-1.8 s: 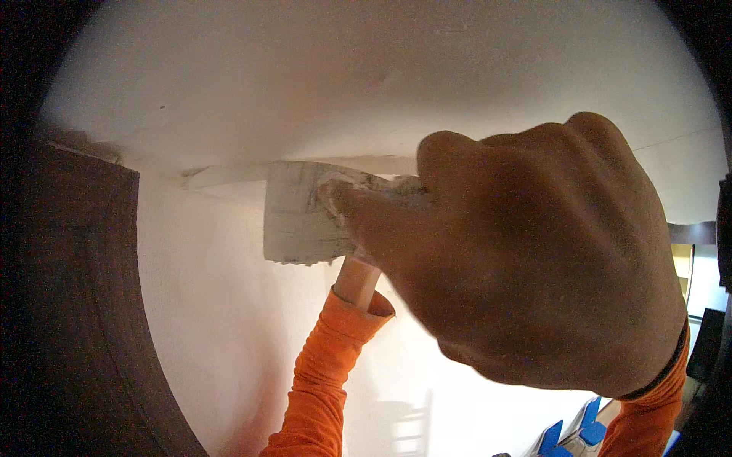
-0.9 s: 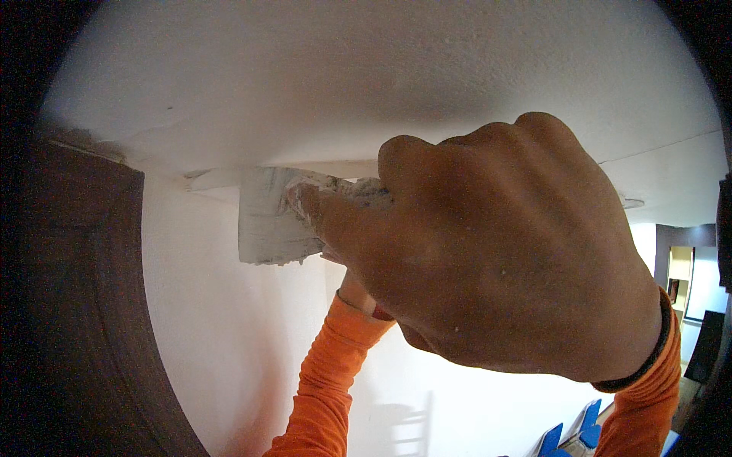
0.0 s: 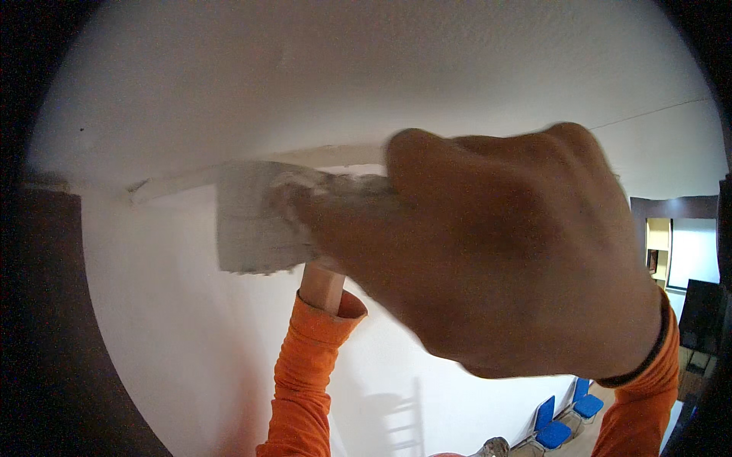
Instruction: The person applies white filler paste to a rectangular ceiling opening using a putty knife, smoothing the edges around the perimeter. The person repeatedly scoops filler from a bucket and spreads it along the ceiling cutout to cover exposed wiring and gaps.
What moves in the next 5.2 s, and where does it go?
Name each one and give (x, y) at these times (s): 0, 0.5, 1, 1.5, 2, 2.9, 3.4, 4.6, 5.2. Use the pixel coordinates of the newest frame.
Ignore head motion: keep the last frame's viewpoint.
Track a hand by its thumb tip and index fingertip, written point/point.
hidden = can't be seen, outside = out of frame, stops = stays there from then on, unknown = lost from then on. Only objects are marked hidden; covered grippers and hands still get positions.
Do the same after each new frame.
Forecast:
putty knife coated in white filler: (295, 217) (507, 233) (546, 277) (404, 341) (452, 367) (499, 335) (471, 355) hidden hidden
right hand: (386, 258)/(349, 205) (546, 271)/(529, 214) (572, 314)/(572, 266) (434, 377)/(422, 325) (464, 403)/(466, 367) (516, 334)/(496, 336) (481, 377)/(466, 350) unknown

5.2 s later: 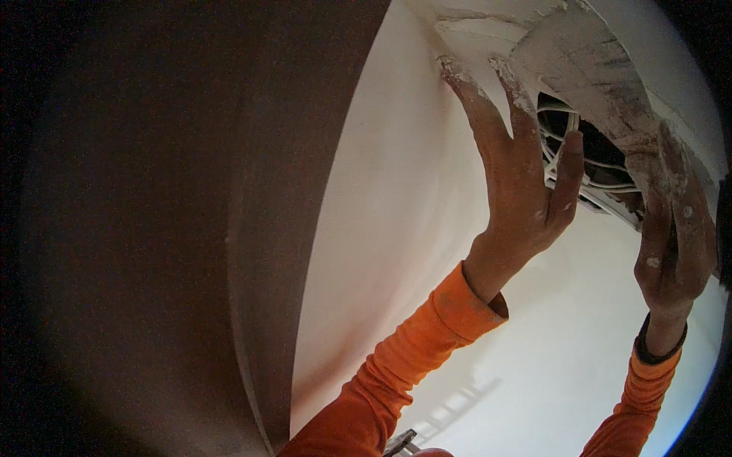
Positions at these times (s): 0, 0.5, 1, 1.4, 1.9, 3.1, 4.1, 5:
putty knife coated in white filler: (612, 103) (616, 145) (626, 156) (589, 255) (585, 239) (611, 193) (643, 235) (678, 269)
left hand: (562, 144)/(513, 79) (577, 168)/(557, 135) (585, 177)/(576, 145) (557, 188)/(562, 162) (552, 184)/(561, 158) (575, 185)/(577, 165) (629, 245)/(634, 234) (666, 273)/(670, 267)
right hand: (647, 206)/(650, 178) (642, 213)/(647, 190) (643, 218)/(648, 202) (599, 280)/(602, 261) (595, 264)/(600, 245) (612, 230)/(621, 212) (645, 250)/(649, 242) (677, 276)/(679, 273)

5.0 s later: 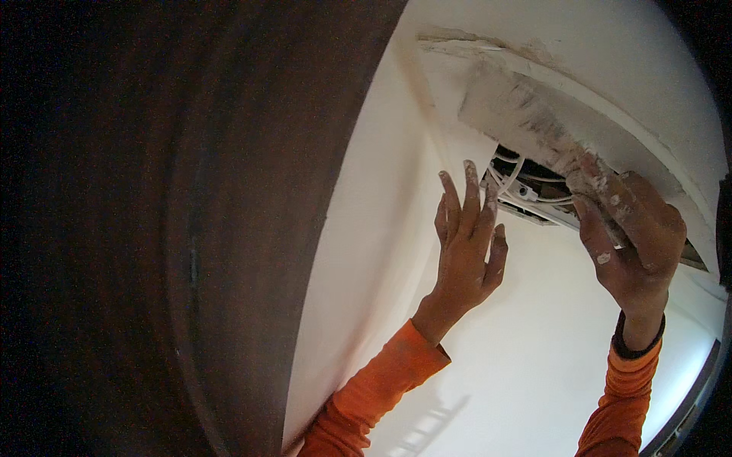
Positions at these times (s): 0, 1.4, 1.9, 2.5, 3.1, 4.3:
putty knife coated in white filler: (547, 139) (296, 240) (182, 280) (134, 290) (71, 279) (63, 234)
left hand: (495, 229)/(492, 178) (276, 324)/(281, 327) (156, 302)/(161, 304) (118, 296)/(123, 300) (65, 276)/(73, 285) (54, 249)/(54, 253)
right hand: (585, 209)/(582, 164) (295, 240)/(297, 247) (181, 278)/(188, 279) (127, 291)/(136, 292) (60, 274)/(66, 277) (63, 233)/(72, 233)

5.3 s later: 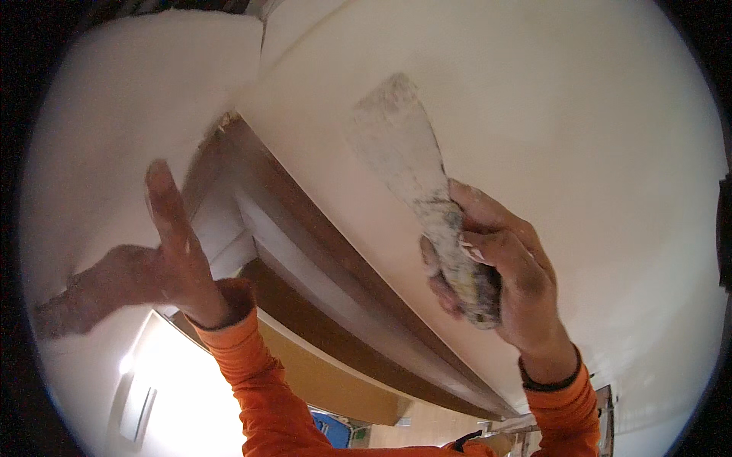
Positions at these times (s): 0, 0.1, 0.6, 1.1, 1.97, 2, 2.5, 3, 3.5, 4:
putty knife coated in white filler: (429, 197) (396, 175) (264, 167) (245, 131) (207, 181) (211, 185) (206, 131) (192, 174) (254, 104) (222, 157)
left hand: (157, 171)/(65, 236) (171, 135)/(79, 172) (203, 124)/(123, 130) unknown
right hand: (457, 230)/(431, 184) (424, 219)/(400, 167) (254, 215)/(282, 127) (220, 179)/(253, 109) (188, 241)/(226, 145) (191, 246)/(227, 150) (172, 160)/(214, 103) (175, 232)/(199, 157) (257, 189)/(275, 80) (237, 213)/(240, 145)

